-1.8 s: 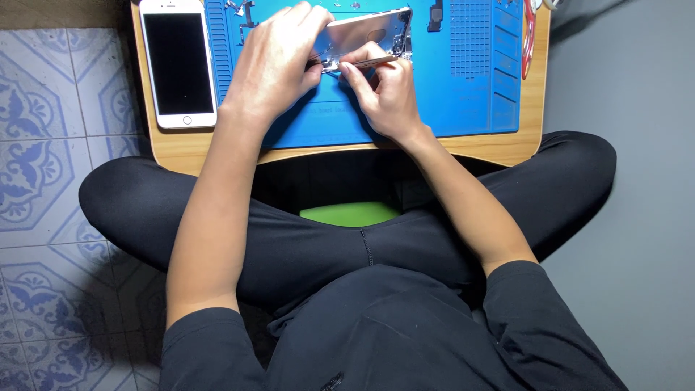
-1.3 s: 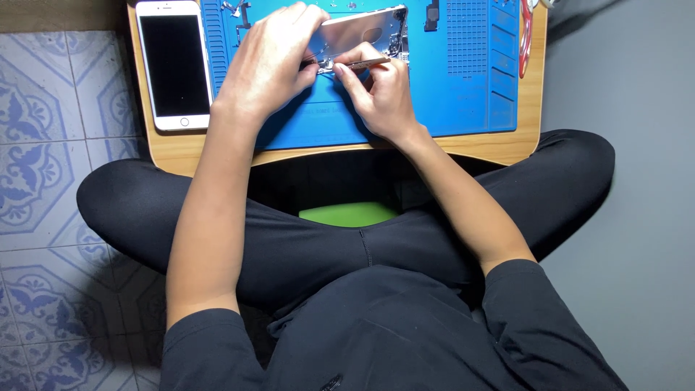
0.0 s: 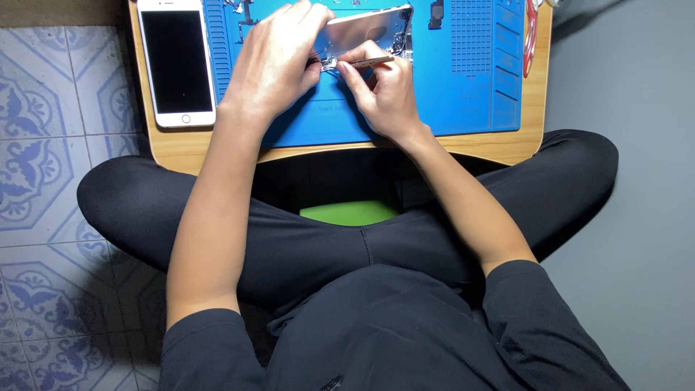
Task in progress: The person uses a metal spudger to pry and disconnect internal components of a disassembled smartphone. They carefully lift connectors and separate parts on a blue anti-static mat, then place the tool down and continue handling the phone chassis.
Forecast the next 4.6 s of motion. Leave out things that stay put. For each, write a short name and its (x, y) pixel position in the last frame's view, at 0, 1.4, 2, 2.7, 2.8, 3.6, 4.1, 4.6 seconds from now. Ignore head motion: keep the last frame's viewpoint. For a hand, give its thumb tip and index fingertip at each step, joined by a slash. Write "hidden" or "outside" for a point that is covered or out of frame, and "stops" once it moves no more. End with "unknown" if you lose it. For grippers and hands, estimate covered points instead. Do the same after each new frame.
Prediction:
metal tweezers (prying tool): (362, 63) (360, 64) (359, 67) (360, 64) (360, 61) (358, 61) (352, 66) (348, 73)

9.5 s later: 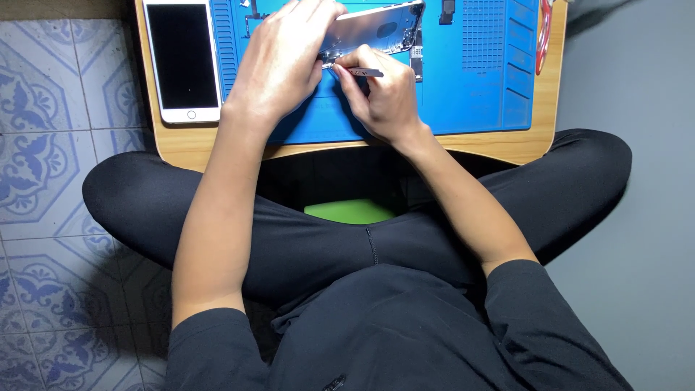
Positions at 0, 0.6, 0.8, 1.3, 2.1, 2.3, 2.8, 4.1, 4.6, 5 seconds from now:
metal tweezers (prying tool): (356, 71) (355, 71) (354, 72) (367, 74) (390, 75) (381, 79) (371, 81) (404, 81) (540, 54) (570, 60)
right hand: (337, 67)/(342, 66) (337, 65)/(340, 66) (337, 67)/(342, 68) (346, 70)/(353, 73) (363, 70)/(360, 65) (357, 73)/(356, 57) (352, 78)/(349, 66) (380, 69)/(370, 60) (520, 47)/(522, 32) (554, 55)/(543, 44)

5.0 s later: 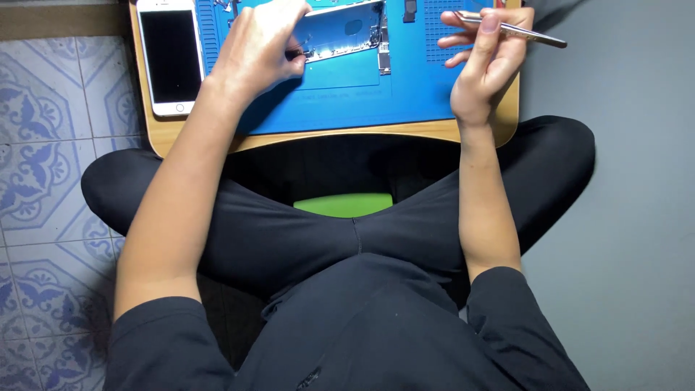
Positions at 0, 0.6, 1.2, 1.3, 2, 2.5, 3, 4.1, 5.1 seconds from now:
silver phone chassis: (329, 35) (322, 28) (325, 32) (332, 40) (333, 24) (333, 26) (330, 20) (335, 27) (338, 27)
metal tweezers (prying tool): (510, 28) (518, 23) (511, 8) outside (492, 6) (551, 54) (528, 32) (539, 5) (501, 4)
left hand: (294, 51)/(307, 5) (286, 50)/(304, 4) (285, 47)/(292, 9) (296, 61)/(305, 20) (294, 44)/(302, 11) (294, 50)/(300, 13) (291, 41)/(299, 4) (292, 45)/(303, 7) (297, 48)/(305, 14)
right hand: (493, 23)/(486, 17) (501, 20)/(483, 7) outside outside outside (512, 33)/(523, 24) (495, 14)/(499, 10) outside outside

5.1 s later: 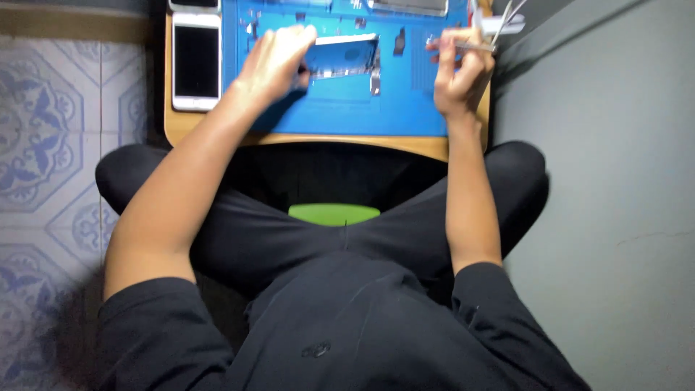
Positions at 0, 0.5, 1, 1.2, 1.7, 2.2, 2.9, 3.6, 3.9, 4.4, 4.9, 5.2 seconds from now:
metal tweezers (prying tool): (463, 46) (457, 44) (458, 48) (459, 49) (455, 56) (431, 61) (428, 63) (424, 65) (425, 65) (425, 66) (381, 71) (350, 75)
left hand: (297, 72)/(306, 45) (297, 73)/(308, 44) (298, 71)/(308, 42) (300, 73)/(309, 40) (303, 68)/(313, 34) (303, 69)/(315, 33) (303, 66)/(312, 40) (303, 66)/(317, 29) stops
right hand: (447, 34)/(441, 39) (442, 33)/(438, 38) (441, 36)/(441, 37) (442, 38)/(440, 43) (438, 47)/(436, 52) (412, 53)/(409, 58) (410, 54)/(407, 58) (407, 54)/(405, 58) (406, 56)/(406, 59) (405, 56)/(405, 60) (359, 68)/(359, 75) (334, 77)/(335, 73)

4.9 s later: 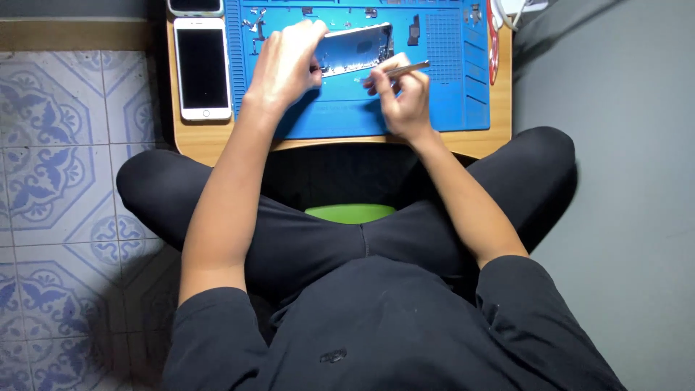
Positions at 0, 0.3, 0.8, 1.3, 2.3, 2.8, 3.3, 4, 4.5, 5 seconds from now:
metal tweezers (prying tool): (393, 73) (361, 77) (358, 76) (355, 78) (356, 77) (355, 77) (364, 73) (355, 77) stops
right hand: (371, 70)/(370, 77) (345, 79)/(345, 76) (341, 79)/(341, 75) (340, 80)/(342, 75) (340, 80)/(340, 75) (340, 80)/(340, 75) (343, 73)/(344, 68) (337, 78)/(337, 73) stops

